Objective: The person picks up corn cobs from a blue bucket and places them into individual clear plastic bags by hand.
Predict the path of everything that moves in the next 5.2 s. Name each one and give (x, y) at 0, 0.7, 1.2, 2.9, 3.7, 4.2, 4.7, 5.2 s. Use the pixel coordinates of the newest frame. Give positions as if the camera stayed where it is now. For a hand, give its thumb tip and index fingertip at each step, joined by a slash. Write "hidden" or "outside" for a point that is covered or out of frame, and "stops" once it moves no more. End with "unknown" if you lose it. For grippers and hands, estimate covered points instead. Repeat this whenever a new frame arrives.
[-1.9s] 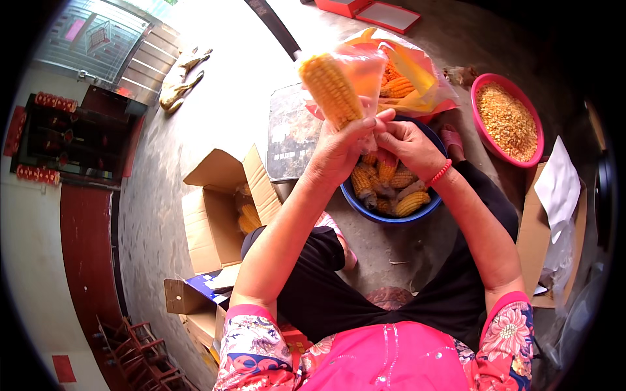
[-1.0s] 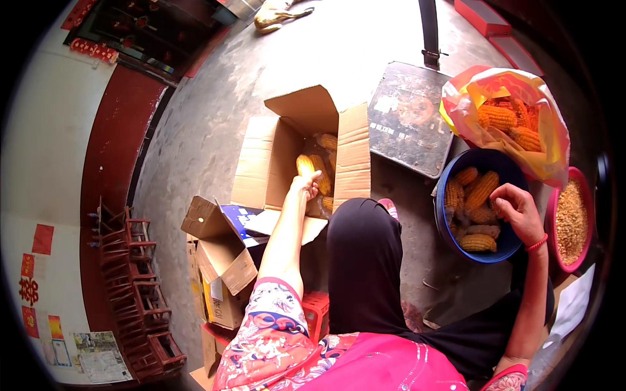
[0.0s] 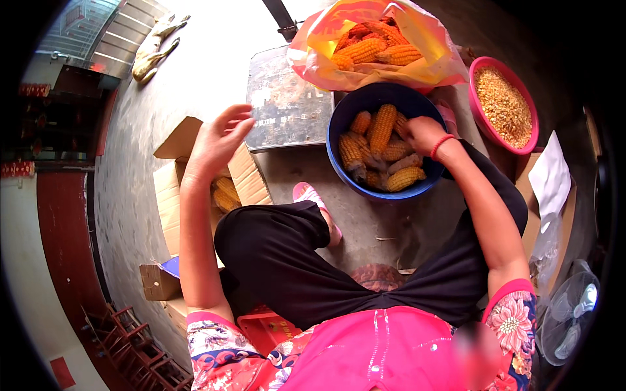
thick corn cob in clear bag: hidden hidden hidden (318, 61) (204, 56) (172, 163) (231, 209) (240, 217)
left hand: (253, 122)/(251, 110) (337, 137)/(328, 120) (343, 147)/(340, 128) (368, 88)/(351, 64) (251, 57)/(240, 41) (193, 165)/(189, 163) (239, 220)/(234, 219) (235, 214)/(226, 212)
right hand: (411, 139)/(407, 137) (394, 147)/(390, 141) (394, 160)/(389, 139) (376, 91)/(362, 108) (370, 133)/(369, 130) (378, 148)/(378, 139) (383, 145)/(389, 143) (383, 122)/(387, 126)

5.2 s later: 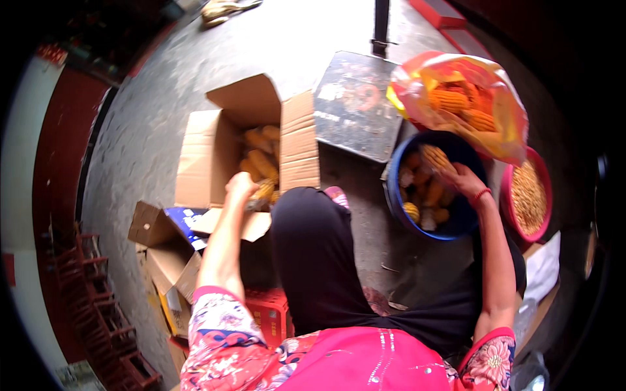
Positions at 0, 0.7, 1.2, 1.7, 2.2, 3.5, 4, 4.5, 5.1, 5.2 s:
pale patchy corn cob in clear bag: (438, 161) (479, 125) (486, 114) (487, 114) (459, 118) (454, 112) (450, 104) (446, 103) (462, 115) (462, 112)
left hand: (260, 188)/(250, 182) (487, 119)/(482, 105) (476, 136)/(470, 119) (471, 149)/(468, 145) (466, 106)/(460, 95) (461, 123)/(459, 103) (459, 120)/(457, 92) (454, 118)/(455, 96) (474, 131)/(472, 112) (475, 129)/(470, 113)
right hand: (442, 169)/(441, 174) (499, 158)/(474, 137) (481, 145)/(490, 125) (478, 148)/(498, 127) (458, 159)/(478, 130) (484, 142)/(484, 134) (492, 139)/(478, 151) (482, 142)/(477, 150) (466, 161)/(448, 158) (465, 159)/(446, 171)

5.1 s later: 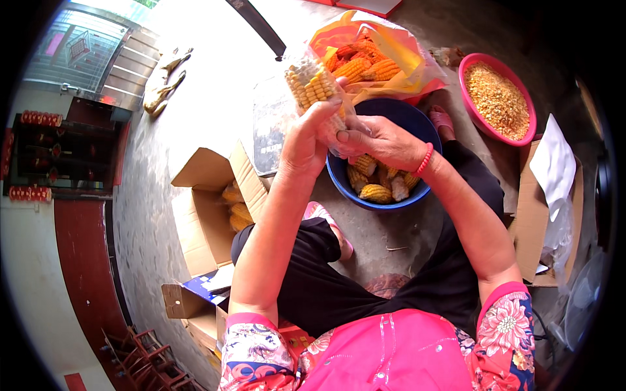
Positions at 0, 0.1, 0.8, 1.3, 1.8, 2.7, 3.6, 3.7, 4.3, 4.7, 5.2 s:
pale patchy corn cob in clear bag: (317, 96) (317, 93) (207, 178) (253, 223) hidden hidden hidden hidden hidden hidden hidden
left hand: (332, 102)/(334, 81) (333, 100)/(336, 82) (212, 163)/(215, 164) (263, 222)/(259, 226) (247, 216)/(248, 215) (227, 200)/(227, 197) (348, 167)/(353, 153) (348, 167)/(352, 153) (357, 168)/(361, 150) (356, 171)/(359, 153) (364, 170)/(368, 152)
right hand: (343, 134)/(339, 138) (343, 132)/(345, 151) (368, 119)/(365, 128) (376, 146)/(372, 143) (382, 142)/(381, 136) (483, 121)/(478, 113) (493, 224)/(493, 217) (493, 225)/(494, 220) (504, 233)/(504, 228) (500, 218)/(503, 215) (530, 217)/(532, 214)

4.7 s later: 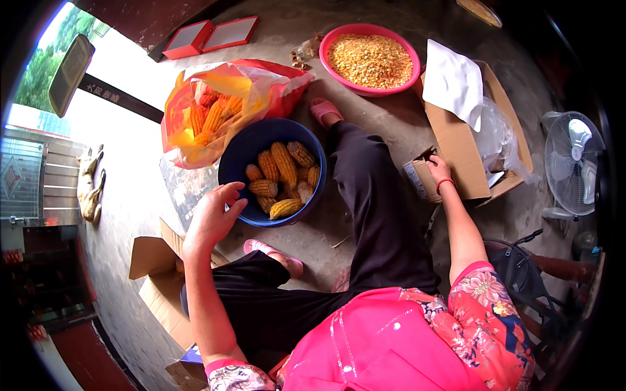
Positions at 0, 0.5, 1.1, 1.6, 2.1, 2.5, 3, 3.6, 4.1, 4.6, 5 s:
small clear plastic bag: hidden (454, 144) (455, 129) (416, 113) (402, 191) (388, 202) stops
crumpled clear plastic bag: hidden (432, 166) (432, 166) (432, 166) (432, 166) (432, 166) (438, 159) (336, 103) (207, 164) (202, 164) (198, 177)
left hand: (244, 203)/(241, 186) (248, 199)/(246, 182) (246, 201)/(245, 183) (249, 199)/(247, 183) (249, 206)/(246, 188) (249, 206)/(247, 189) (248, 205)/(245, 188) (247, 166)/(251, 152) (215, 161)/(216, 155) (209, 159)/(209, 161) (203, 167)/(213, 165)
right hand: (427, 161)/(430, 156) (455, 143)/(455, 139) (465, 118)/(463, 111) (426, 108)/(423, 100) (400, 207)/(395, 201) (436, 159)/(435, 157) (444, 150)/(444, 155) (371, 72)/(370, 79) (225, 131)/(222, 130) (213, 149)/(215, 153) (214, 144)/(214, 149)

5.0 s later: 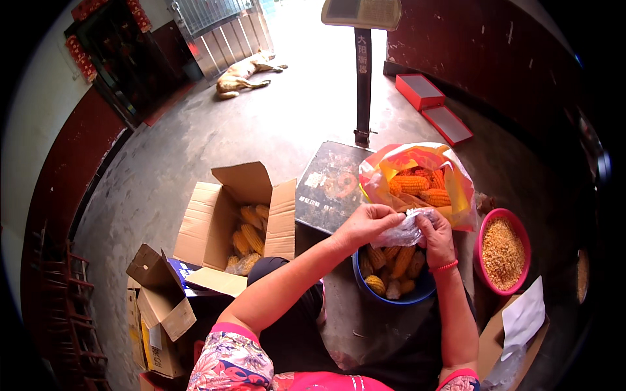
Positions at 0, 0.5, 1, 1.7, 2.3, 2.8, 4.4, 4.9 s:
crumpled clear plastic bag: (403, 228) (402, 219) (422, 228) (408, 203) (397, 222) (409, 198) (416, 208) (393, 225)
left hand: (400, 219)/(401, 223) (394, 197)/(393, 204) (407, 230)/(400, 195) (384, 191)/(389, 190) (389, 201)/(384, 212) (415, 226)/(404, 233) (398, 203)/(396, 198) (385, 206)/(390, 197)
right hand: (419, 216)/(414, 217) (431, 210)/(431, 217) (446, 204)/(437, 203) (446, 205)/(443, 202) (407, 225)/(405, 222) (427, 210)/(427, 213) (432, 212)/(439, 195) (427, 217)/(430, 197)

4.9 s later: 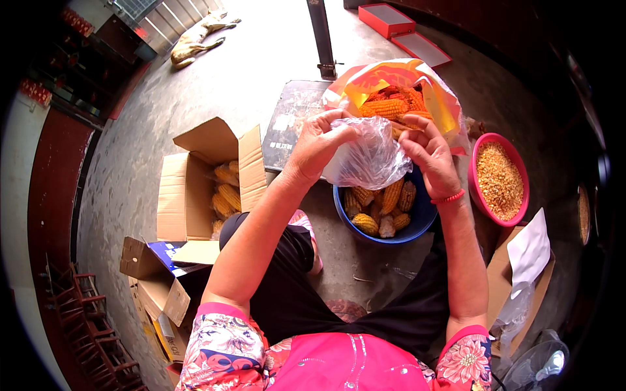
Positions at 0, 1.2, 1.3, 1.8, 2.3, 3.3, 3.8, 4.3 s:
crumpled clear plastic bag: (368, 152) (367, 129) (370, 134) (377, 136) (369, 129) (363, 148) (358, 154) (374, 146)
left hand: (356, 133)/(360, 122) (337, 103)/(340, 107) (339, 105)/(342, 109) (348, 107)/(350, 113) (329, 96)/(331, 105) (363, 127)/(361, 116) (351, 122)/(361, 125) (358, 133)/(368, 125)
right hand: (409, 141)/(409, 118) (410, 134)/(405, 137) (407, 135)/(402, 137) (411, 136)/(405, 133) (420, 132)/(413, 133) (377, 171)/(379, 125) (381, 170)/(376, 168) (380, 169)/(373, 162)

